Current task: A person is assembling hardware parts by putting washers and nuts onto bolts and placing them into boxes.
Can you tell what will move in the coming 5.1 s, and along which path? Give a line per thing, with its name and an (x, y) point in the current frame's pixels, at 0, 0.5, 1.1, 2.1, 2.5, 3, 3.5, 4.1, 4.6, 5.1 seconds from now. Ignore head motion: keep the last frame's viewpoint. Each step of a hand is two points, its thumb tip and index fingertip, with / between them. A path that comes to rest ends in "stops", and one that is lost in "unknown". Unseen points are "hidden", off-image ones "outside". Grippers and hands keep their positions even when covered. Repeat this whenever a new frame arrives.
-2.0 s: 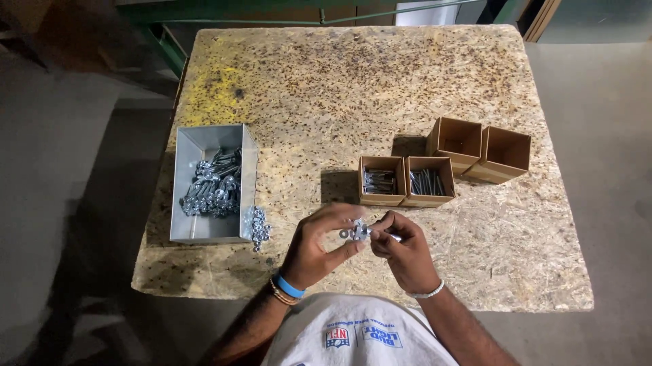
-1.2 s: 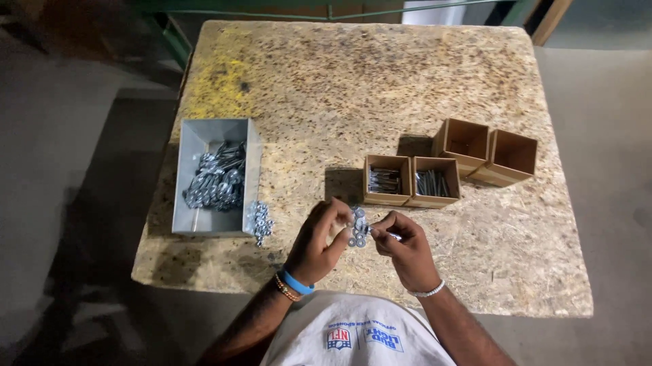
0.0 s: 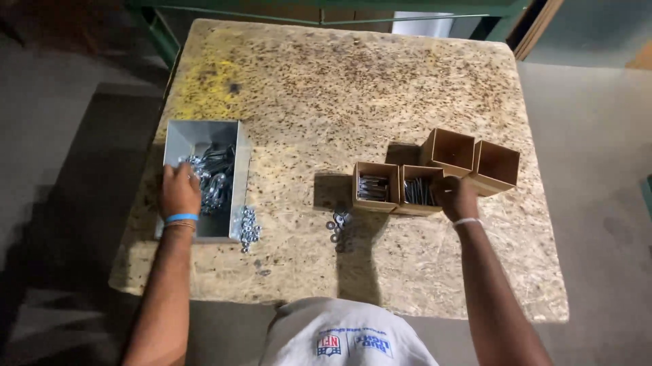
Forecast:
steel bolt: hidden hidden (453, 190) (394, 240) (374, 243) (407, 258) (388, 251) (368, 236) (366, 236) (369, 242)
metal sleeve: hidden hidden hidden (351, 232) (364, 242) (409, 260) (390, 253) hidden hidden hidden
flat steel washer: hidden hidden hidden hidden hidden (336, 225) (360, 230) (363, 230) (360, 230) (359, 240)
small hex nut: hidden hidden hidden hidden hidden hidden hidden hidden (244, 245) (352, 243)
left hand: (199, 176)/(193, 174) (343, 193)/(339, 194) (374, 181)/(374, 187) (342, 233)/(344, 225) (367, 247)/(372, 234) (338, 226)/(332, 222) (360, 231)/(361, 226) (325, 245)/(324, 237) (251, 248)/(246, 249) (350, 245)/(351, 232)
right hand: (430, 185)/(433, 181) (420, 183)/(421, 186) (451, 182)/(451, 183) (393, 240)/(395, 236) (385, 243)/(372, 237) (405, 253)/(402, 249) (385, 248)/(386, 247) (366, 232)/(369, 237) (366, 234)/(367, 236) (368, 242)/(365, 239)

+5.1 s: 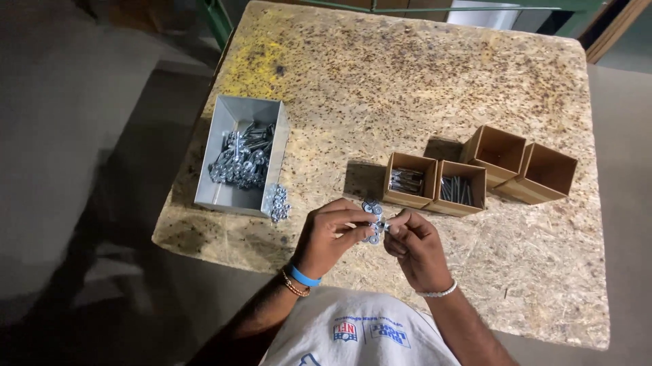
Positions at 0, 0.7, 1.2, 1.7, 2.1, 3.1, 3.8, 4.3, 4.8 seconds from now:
steel bolt: (391, 229) (394, 230) (393, 231) (401, 233) (404, 230) (346, 230) hidden hidden hidden
small hex nut: (374, 225) (391, 227) (387, 229) (389, 231) (392, 226) hidden hidden hidden hidden
left hand: (371, 227)/(374, 214) (387, 226)/(398, 219) (387, 229)/(395, 224) (392, 231)/(395, 226) (385, 231)/(398, 217) (335, 227)/(335, 231) (290, 167)/(289, 161) (410, 178)/(410, 181) (412, 174)/(410, 177)
right hand: (391, 228)/(388, 225) (395, 229)/(392, 227) (391, 230)/(390, 230) (391, 232)/(396, 231) (391, 229)/(394, 228) (353, 222)/(345, 223) (452, 188)/(452, 188) (457, 180)/(455, 184) (454, 184)/(449, 188)

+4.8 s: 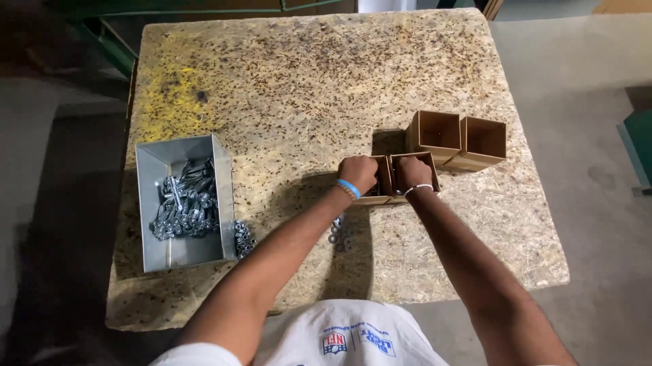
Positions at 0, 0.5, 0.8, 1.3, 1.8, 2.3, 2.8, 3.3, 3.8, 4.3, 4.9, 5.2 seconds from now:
metal sleeve: hidden (330, 210) (313, 225) (324, 239) (353, 237) (368, 251) (389, 248) hidden hidden hidden hidden hidden
steel bolt: hidden hidden hidden (386, 224) (385, 236) (376, 249) (387, 247) (386, 248) (360, 236) (357, 234) (366, 239) (369, 244)
small hex nut: hidden hidden hidden hidden hidden hidden hidden hidden hidden hidden (337, 238) (348, 246)
left hand: (367, 172)/(366, 175) (333, 214)/(324, 215) (312, 230)/(308, 234) (332, 241)/(331, 234) (358, 237)/(357, 231) (381, 253)/(375, 248) (331, 224)/(330, 211) (334, 216)/(336, 219) (348, 233)/(352, 224) (263, 240)/(261, 233) (333, 241)/(335, 229) (347, 245)/(350, 236)
right hand: (407, 170)/(404, 174) (405, 162)/(404, 167) (408, 164)/(404, 162) (389, 225)/(387, 219) (386, 236)/(384, 234) (384, 231)/(367, 234) (386, 246)/(391, 248) (385, 246)/(383, 244) (354, 230)/(356, 232) (355, 230)/(358, 233) (360, 240)/(360, 241) (358, 244)/(358, 241)

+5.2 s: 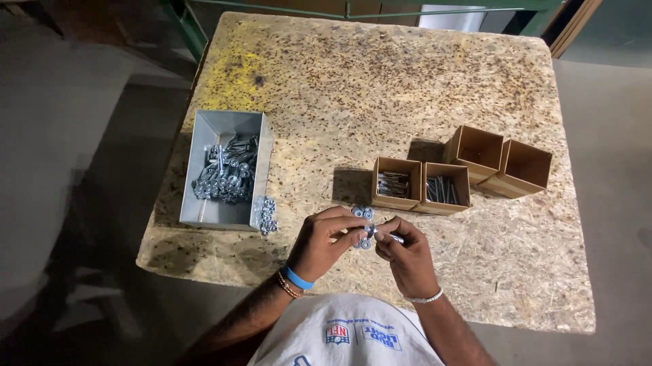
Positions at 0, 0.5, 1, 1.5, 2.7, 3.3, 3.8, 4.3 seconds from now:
steel bolt: (385, 236) (383, 236) (382, 234) (356, 233) hidden hidden hidden hidden
steel bolt: hidden hidden hidden hidden hidden (474, 185) (463, 242) (434, 227)
left hand: (364, 229)/(369, 221) (366, 235)/(372, 220) (354, 229)/(363, 227) (337, 229)/(337, 236) (315, 184)/(315, 181) (393, 186)/(394, 189) (389, 185)/(391, 184) (390, 185)/(393, 178)
right hand: (374, 234)/(375, 232) (372, 236)/(373, 234) (370, 233)/(371, 232) (345, 234)/(346, 235) (433, 184)/(433, 185) (484, 179)/(485, 175) (462, 238)/(462, 235) (435, 223)/(434, 219)

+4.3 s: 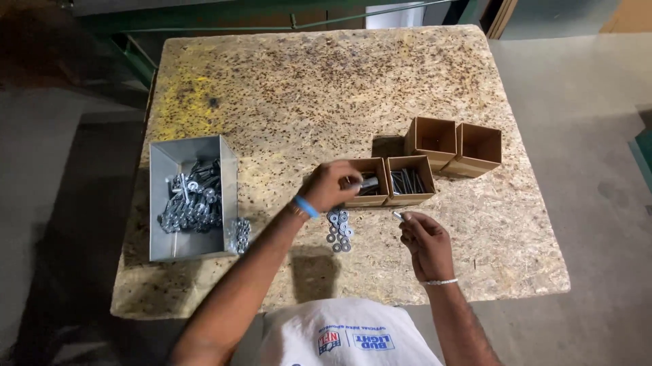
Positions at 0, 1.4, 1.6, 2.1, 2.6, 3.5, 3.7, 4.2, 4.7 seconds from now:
steel bolt: (403, 221) (380, 249) (387, 253) (381, 252) (343, 247) (347, 246) (347, 251) (353, 249) (351, 248)
metal sleeve: (365, 184) (382, 252) (389, 256) (384, 256) (344, 249) hidden hidden hidden hidden
flat steel washer: hidden hidden hidden (335, 216) (328, 237) (337, 244) (338, 250) (345, 248) (343, 246)
small hex nut: hidden hidden hidden hidden hidden (310, 245) (329, 252) (341, 251) (337, 252)
left hand: (355, 187)/(358, 180) (332, 228)/(330, 221) (339, 226)/(336, 215) (334, 224)/(332, 225) (329, 248)/(329, 241) (312, 247)/(308, 237) (337, 259)/(333, 246) (337, 255)/(346, 248) (339, 260)/(346, 236)
right hand: (403, 217)/(402, 213) (377, 241)/(379, 247) (384, 246)/(383, 249) (378, 245)/(379, 249) (336, 243)/(337, 244) (347, 246)/(347, 248) (348, 250)/(348, 256) (351, 250)/(352, 257) (352, 247)/(354, 254)

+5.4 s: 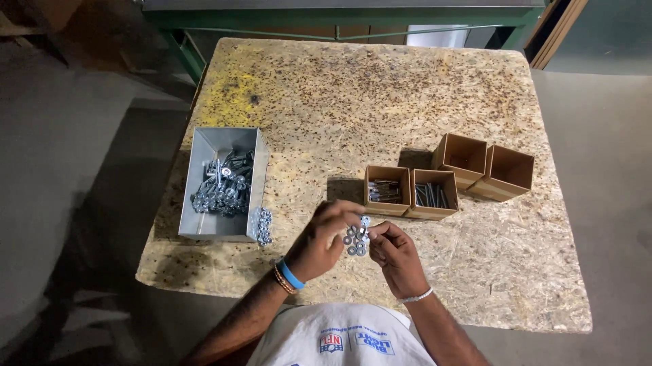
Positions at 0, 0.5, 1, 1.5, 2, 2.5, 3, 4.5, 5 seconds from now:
steel bolt: (375, 236) (363, 230) (339, 236) (209, 178) hidden hidden hidden hidden hidden
steel bolt: hidden hidden hidden hidden hidden hidden (485, 201) (393, 235) (398, 241)
metal sleeve: hidden hidden hidden hidden hidden hidden hidden (347, 217) (368, 238)
left hand: (346, 231)/(360, 225) (343, 220)/(340, 233) (329, 234)/(330, 236) (224, 179)/(222, 181) (247, 196)/(247, 182) (387, 193)/(385, 195) (393, 192)/(394, 194) (354, 221)/(357, 224) (366, 242)/(371, 232)
right hand: (371, 236)/(368, 236) (359, 230)/(355, 230) (347, 232)/(346, 239) (381, 198)/(376, 196) (435, 192)/(435, 187) (435, 188)/(434, 192) (484, 193)/(479, 190) (393, 238)/(394, 233) (387, 240)/(391, 237)

